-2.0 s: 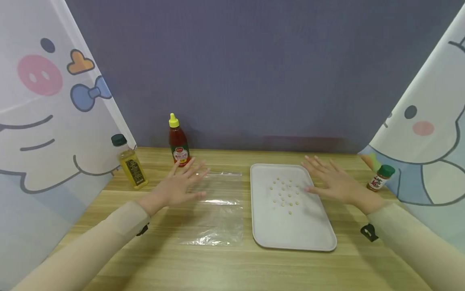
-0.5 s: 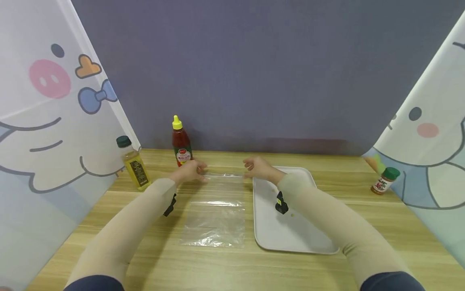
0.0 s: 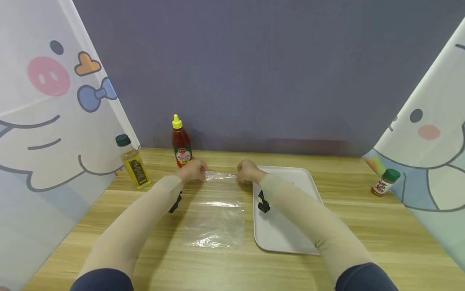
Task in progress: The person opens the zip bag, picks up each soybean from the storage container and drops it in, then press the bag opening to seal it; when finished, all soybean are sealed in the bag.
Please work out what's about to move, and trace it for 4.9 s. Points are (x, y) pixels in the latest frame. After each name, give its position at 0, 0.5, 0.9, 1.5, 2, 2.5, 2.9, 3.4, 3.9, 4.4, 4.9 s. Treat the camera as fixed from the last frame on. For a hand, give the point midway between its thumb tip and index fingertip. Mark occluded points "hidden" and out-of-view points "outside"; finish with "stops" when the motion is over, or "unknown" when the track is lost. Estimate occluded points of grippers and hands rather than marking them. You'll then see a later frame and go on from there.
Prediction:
left hand: (204, 179) (202, 176) (206, 168) (216, 175) (217, 181) (221, 181) (220, 184) (222, 183) stops
right hand: (236, 175) (236, 176) (236, 167) (233, 175) (225, 180) stops

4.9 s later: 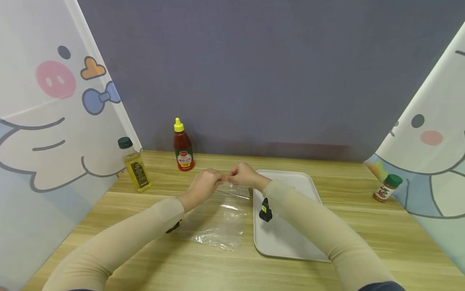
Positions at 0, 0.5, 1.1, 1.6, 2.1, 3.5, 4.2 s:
left hand: (222, 183) (221, 182) (221, 187) (227, 201) (231, 210) (223, 189) (209, 185)
right hand: (227, 183) (224, 182) (225, 178) (229, 172) (230, 170) (242, 182) (241, 185)

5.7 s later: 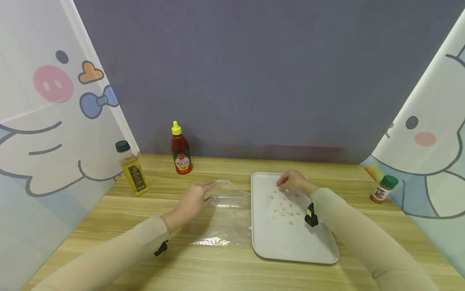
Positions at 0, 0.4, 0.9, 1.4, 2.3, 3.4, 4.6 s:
small yellow soybean: (278, 187) (278, 187) (261, 175) (234, 183) hidden hidden hidden
small yellow soybean: hidden hidden hidden hidden hidden (290, 184) (282, 179)
right hand: (280, 190) (279, 189) (262, 178) (233, 186) (239, 181) (292, 185) (284, 181)

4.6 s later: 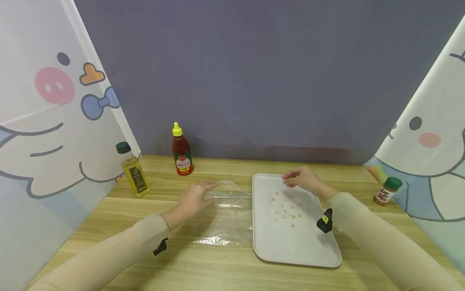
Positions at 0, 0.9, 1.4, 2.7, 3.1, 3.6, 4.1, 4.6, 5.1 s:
small yellow soybean: (283, 180) (230, 186) hidden hidden hidden hidden hidden hidden hidden
small yellow soybean: (276, 193) (276, 193) (276, 193) (276, 193) (276, 193) (273, 183) (250, 182) (232, 183) hidden
right hand: (285, 183) (229, 190) (238, 184) (278, 196) (278, 197) (275, 186) (249, 185) (231, 186) (246, 181)

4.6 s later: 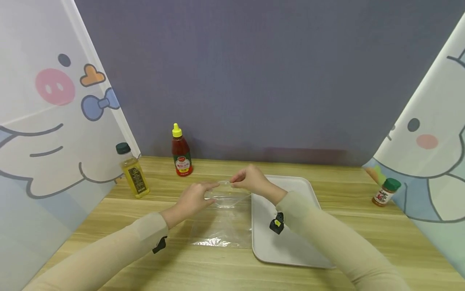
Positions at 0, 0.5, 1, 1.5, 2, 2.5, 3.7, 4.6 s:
small yellow soybean: hidden hidden hidden (284, 194) (283, 194) (283, 191) (235, 183) hidden
right hand: (230, 187) (245, 182) (273, 186) (286, 197) (285, 199) (285, 195) (234, 186) (250, 182)

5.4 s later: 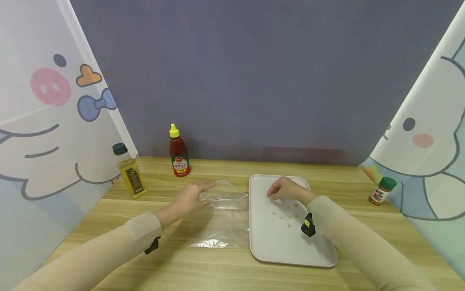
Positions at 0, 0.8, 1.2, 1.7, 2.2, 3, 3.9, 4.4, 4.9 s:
small yellow soybean: (270, 199) (268, 198) (264, 188) (242, 182) (224, 183) hidden hidden hidden hidden
small yellow soybean: hidden hidden hidden hidden hidden hidden (295, 197) (293, 196) (273, 179)
right hand: (270, 201) (270, 201) (264, 191) (242, 185) (223, 187) (261, 184) (297, 201) (296, 198) (275, 183)

